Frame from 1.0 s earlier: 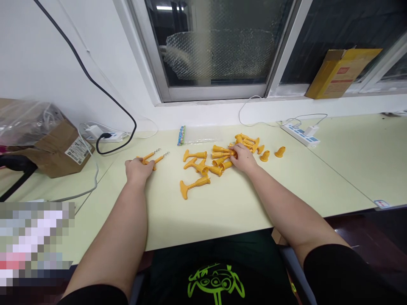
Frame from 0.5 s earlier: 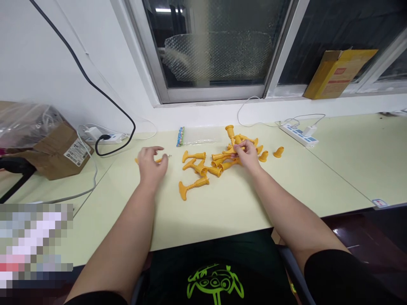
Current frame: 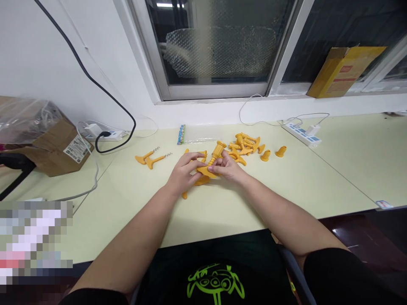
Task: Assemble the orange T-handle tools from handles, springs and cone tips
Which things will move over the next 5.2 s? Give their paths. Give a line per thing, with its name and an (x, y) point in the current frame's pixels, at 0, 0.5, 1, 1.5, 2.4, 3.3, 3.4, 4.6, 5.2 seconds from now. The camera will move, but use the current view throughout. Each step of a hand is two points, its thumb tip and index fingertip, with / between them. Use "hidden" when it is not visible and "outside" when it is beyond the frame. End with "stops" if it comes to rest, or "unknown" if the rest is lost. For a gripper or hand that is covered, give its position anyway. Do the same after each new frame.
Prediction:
orange T-handle corkscrew: (209, 167) (205, 159) (200, 160) (198, 162) (201, 164) (157, 160) (157, 161) (161, 160) (157, 162)
orange cone tip: (219, 150) (222, 157) (218, 160) (217, 162) (217, 159) (251, 148) (254, 158) hidden (257, 160)
orange T-handle corkscrew: hidden hidden hidden hidden hidden hidden hidden (231, 156) (203, 164)
left hand: (202, 170)/(206, 166) (199, 166)/(203, 161) (198, 165)/(194, 155) (196, 163)/(192, 155) (195, 171)/(199, 158) (155, 160)/(150, 154) (157, 163)/(153, 158) (163, 162)/(163, 160) (204, 173)/(208, 160)
right hand: (208, 169)/(212, 156) (217, 157)/(220, 158) (220, 157)/(222, 158) (219, 163)/(221, 161) (221, 166)/(226, 165) (249, 153)/(248, 144) (253, 158)/(254, 152) (228, 163)/(230, 157) (221, 152)/(224, 156)

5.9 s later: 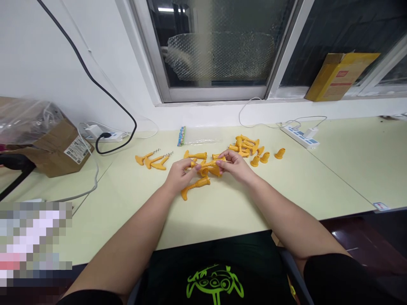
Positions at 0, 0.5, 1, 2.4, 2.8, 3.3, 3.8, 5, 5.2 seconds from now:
orange T-handle corkscrew: (202, 165) (200, 167) (176, 159) hidden (171, 160) stops
orange cone tip: (219, 162) (217, 165) (234, 156) (248, 161) stops
orange T-handle corkscrew: hidden hidden hidden hidden hidden (227, 159) (210, 156) (194, 169) (199, 162)
orange cone tip: hidden hidden (216, 172) (215, 173) (218, 170) (219, 164) (221, 158) (210, 167) (216, 162)
orange corkscrew with cone tip: (197, 167) (197, 167) (197, 167) (197, 167) (197, 167) (197, 167) (207, 176) (212, 178) (212, 178)
left hand: (202, 168)/(200, 168) (197, 158)/(198, 160) (181, 156)/(176, 156) (179, 166)/(188, 154) (184, 166)/(187, 164) (188, 168)/(193, 161) (201, 174)/(205, 171) (193, 165)/(195, 166) (186, 160)/(191, 161)
right hand: (217, 162)/(221, 160) (216, 170)/(219, 172) (230, 158)/(226, 149) (222, 171)/(222, 166) (224, 175)/(224, 170) (228, 164)/(228, 159) (226, 164)/(228, 161) (217, 173)/(218, 177) (222, 168)/(222, 171)

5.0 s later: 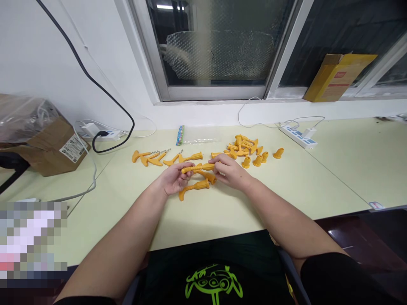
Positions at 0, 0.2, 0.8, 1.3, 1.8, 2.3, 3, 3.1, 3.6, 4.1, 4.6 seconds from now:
orange cone tip: (246, 162) (246, 162) (246, 162) (246, 162) (246, 162) (246, 162) (246, 162) (246, 162) (247, 163) (254, 162) hidden
orange T-handle corkscrew: (193, 169) (197, 162) (214, 144) (207, 153) (194, 163) (181, 164) (181, 166) (179, 165) (171, 161) (173, 162) (168, 163)
orange cone tip: (209, 167) (215, 162) (230, 150) (224, 154) (218, 160) (234, 157) (249, 150) (249, 150) (248, 154) hidden hidden
orange T-handle corkscrew: (186, 158) (189, 159) (198, 159) (203, 160) stops
orange cone tip: (198, 156) (198, 156) (210, 157) (213, 152) stops
left hand: (191, 164)/(194, 166) (185, 159)/(189, 160) (196, 165)/(199, 163) (195, 166)/(195, 151) (190, 159)/(188, 152) (183, 161)/(177, 163) (187, 170)/(183, 163) (185, 168)/(181, 162) (178, 165)/(173, 159) (177, 165)/(178, 159) (194, 169)/(204, 161)
right hand: (216, 172)/(217, 177) (221, 168)/(221, 170) (230, 156)/(232, 155) (224, 159)/(227, 157) (221, 166)/(223, 166) (229, 161)/(230, 161) (244, 151)/(243, 146) (244, 152)/(245, 147) (243, 158)/(245, 154) (254, 161)/(255, 156) (238, 158)/(237, 153)

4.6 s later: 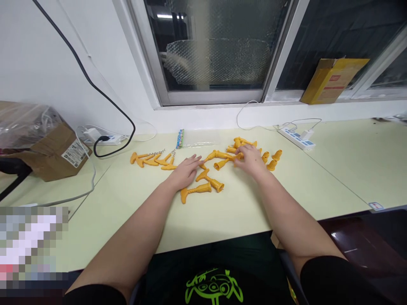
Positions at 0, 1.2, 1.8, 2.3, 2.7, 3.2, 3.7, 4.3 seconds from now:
orange T-handle corkscrew: (204, 161) (197, 163) (196, 169) (196, 166) (197, 165) (197, 165) (178, 162) (186, 167)
orange cone tip: (213, 155) (215, 160) (214, 167) (216, 164) (216, 164) (218, 162) (232, 155) (246, 149)
left hand: (195, 171)/(204, 163) (189, 160)/(195, 159) (192, 164)/(196, 162) (197, 166)/(196, 173) (195, 164)/(193, 159) (195, 164)/(193, 161) (178, 158)/(170, 158) (187, 168)/(184, 168)
right hand: (237, 160)/(237, 155) (222, 161)/(221, 150) (216, 171)/(212, 166) (218, 169)/(215, 164) (220, 169)/(215, 167) (219, 166)/(218, 160) (229, 158)/(235, 158) (244, 154)/(243, 148)

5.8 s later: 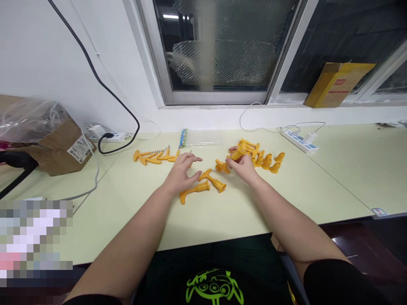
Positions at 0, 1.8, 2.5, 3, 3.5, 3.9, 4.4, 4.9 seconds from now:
orange T-handle corkscrew: (223, 165) (161, 158) (161, 168) (163, 171) (159, 170) stops
orange cone tip: (238, 154) (243, 157) (248, 156) stops
orange T-handle corkscrew: (234, 160) (234, 160) (233, 159) (233, 159) (207, 167) (201, 166) (200, 165) (182, 159)
orange cone tip: (221, 166) (221, 166) (221, 167) (226, 158) (222, 161) (219, 164) (219, 162) (226, 161)
left hand: (200, 171)/(202, 161) (164, 162)/(159, 158) (164, 167)/(158, 167) (165, 162)/(158, 160) (202, 173)/(205, 158) (202, 168)/(199, 161) (196, 170)/(193, 171) (182, 153)/(182, 155)
right hand: (226, 159)/(229, 153) (238, 162)/(240, 154) (228, 168)/(224, 160) (226, 163)/(225, 154) (222, 155)/(224, 158) (218, 164)/(222, 161) (223, 168)/(222, 171) (225, 165)/(224, 162)

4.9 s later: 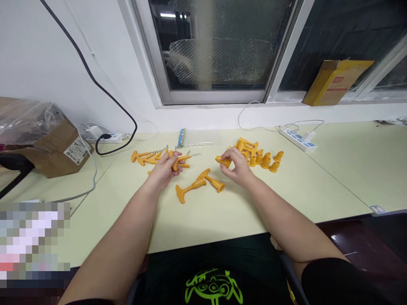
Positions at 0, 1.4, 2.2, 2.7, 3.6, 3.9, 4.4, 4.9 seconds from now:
orange T-handle corkscrew: (180, 159) (181, 165) (170, 166) (170, 166) (170, 166) (170, 166) hidden hidden
orange cone tip: (224, 161) (240, 157) (244, 155) (246, 163) (246, 163) hidden hidden hidden
orange T-handle corkscrew: (184, 191) (184, 191) (182, 195) (193, 198) (197, 167) (200, 165) (189, 165) (180, 174)
orange cone tip: (200, 183) (200, 183) (197, 176) (208, 179) (215, 165) (217, 163) (226, 160) (245, 155)
left hand: (180, 153)/(180, 155) (186, 170)/(188, 166) (200, 179)/(205, 167) (207, 178)/(209, 167) (196, 163)/(191, 155) (193, 169)/(198, 165) (189, 162)/(185, 164) (185, 172)/(179, 168)
right hand: (223, 165)/(222, 161) (238, 161)/(234, 156) (237, 156)/(239, 150) (208, 184)/(202, 174) (215, 169)/(220, 168) (220, 167)/(222, 168) (226, 165)/(221, 158) (239, 157)/(237, 148)

